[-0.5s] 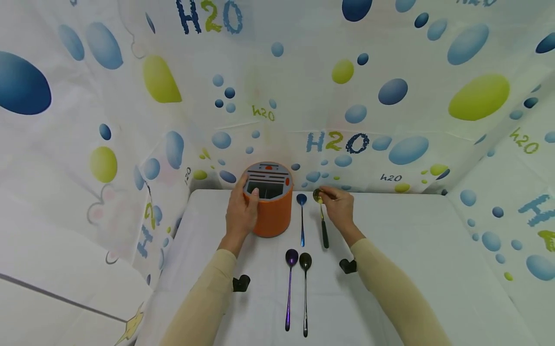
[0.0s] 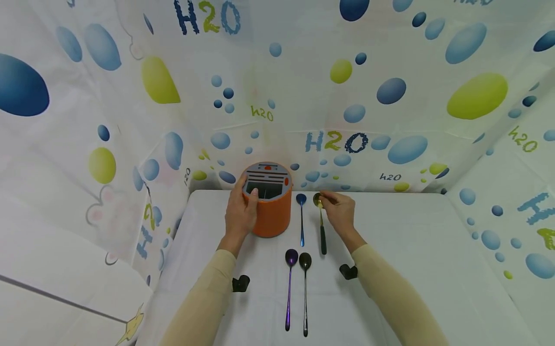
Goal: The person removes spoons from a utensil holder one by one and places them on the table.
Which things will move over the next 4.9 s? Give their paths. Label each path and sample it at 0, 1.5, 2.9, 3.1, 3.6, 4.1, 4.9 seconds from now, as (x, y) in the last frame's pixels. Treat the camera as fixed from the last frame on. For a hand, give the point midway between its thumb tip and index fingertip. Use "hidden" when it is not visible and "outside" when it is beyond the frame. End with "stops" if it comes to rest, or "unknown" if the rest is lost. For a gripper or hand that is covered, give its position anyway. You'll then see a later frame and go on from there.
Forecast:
gold spoon with dark green handle: (322, 223) (321, 254) (323, 276) (324, 279) (324, 284) stops
right hand: (314, 194) (315, 223) (316, 242) (317, 246) (316, 251) stops

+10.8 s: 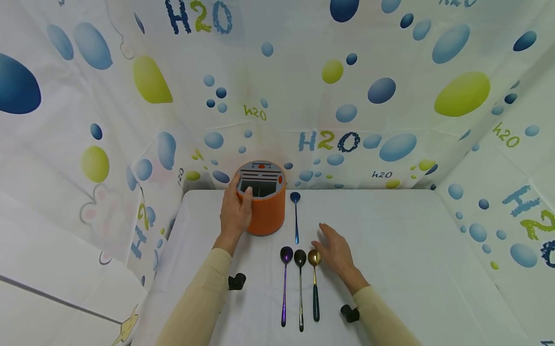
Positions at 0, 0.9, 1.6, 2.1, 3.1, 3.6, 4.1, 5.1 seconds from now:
right hand: (310, 233) (301, 213) (293, 206) (291, 201) (285, 200) (285, 201) (286, 205) (289, 203)

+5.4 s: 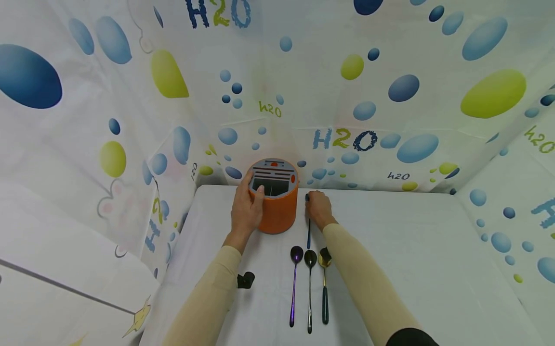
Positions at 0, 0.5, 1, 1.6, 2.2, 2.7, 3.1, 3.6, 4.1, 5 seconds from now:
long blue metal spoon: (310, 221) (312, 219) (316, 217) (323, 219) (325, 218) (325, 218) (327, 219) (330, 224) (336, 239) (343, 255)
right hand: (302, 203) (308, 200) (312, 197) (315, 193) (316, 190) (317, 189) (320, 190) (324, 194) (330, 207) (337, 221)

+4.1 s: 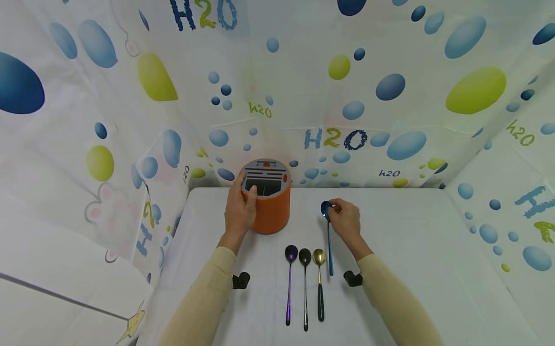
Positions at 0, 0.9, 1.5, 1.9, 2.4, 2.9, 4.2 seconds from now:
long blue metal spoon: (329, 237) (337, 253) (337, 268) (338, 273) (338, 280) (337, 283) (336, 285)
right hand: (323, 205) (329, 219) (331, 234) (332, 239) (331, 244) (331, 248) (329, 251)

